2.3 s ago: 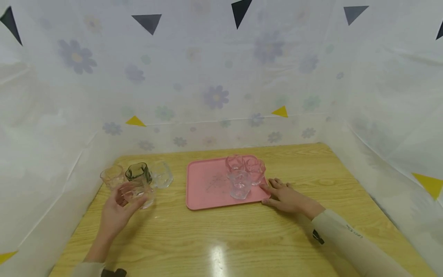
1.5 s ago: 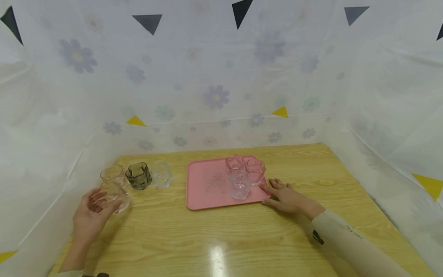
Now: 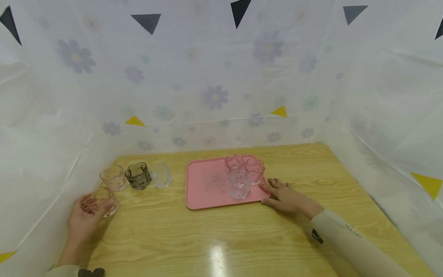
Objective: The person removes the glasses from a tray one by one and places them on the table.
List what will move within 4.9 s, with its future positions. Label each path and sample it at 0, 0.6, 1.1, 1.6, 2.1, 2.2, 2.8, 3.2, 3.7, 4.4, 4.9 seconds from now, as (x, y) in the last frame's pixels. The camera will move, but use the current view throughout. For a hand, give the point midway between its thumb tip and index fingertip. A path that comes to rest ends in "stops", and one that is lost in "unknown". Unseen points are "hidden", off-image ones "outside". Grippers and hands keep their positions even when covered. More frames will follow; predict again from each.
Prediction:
left hand: (102, 199) (97, 195) (115, 186) (160, 181) (202, 184) (208, 184) (229, 182) (238, 182) (242, 180) stops

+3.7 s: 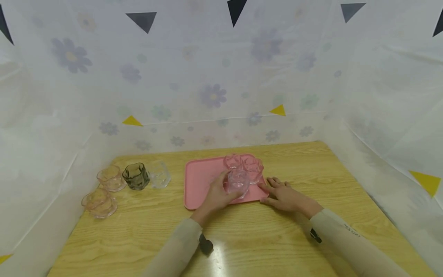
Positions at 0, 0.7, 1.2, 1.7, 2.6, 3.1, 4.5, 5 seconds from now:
clear glass cup: (238, 184) (238, 184) (235, 182) (222, 182) (186, 186) (171, 188) (137, 194) (132, 195)
left hand: (240, 180) (242, 182) (240, 181) (226, 181) (191, 183) (175, 186) (141, 194) (135, 192)

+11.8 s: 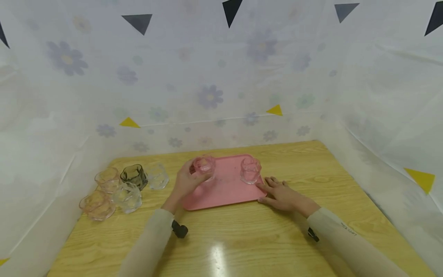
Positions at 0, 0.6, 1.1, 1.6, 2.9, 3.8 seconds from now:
pink-tinted glass cup: (204, 168) (185, 175) (174, 182) (166, 190) (154, 196) (156, 197)
left hand: (209, 166) (190, 174) (179, 180) (171, 188) (155, 194) unknown

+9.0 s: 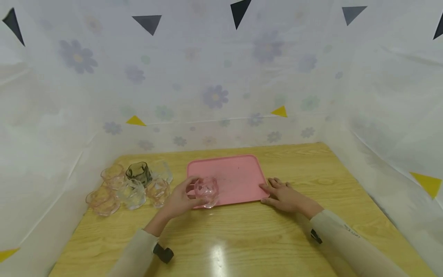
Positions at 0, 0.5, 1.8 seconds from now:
pink-tinted glass cup: (206, 192) (188, 203) hidden
left hand: (208, 189) (189, 200) unknown

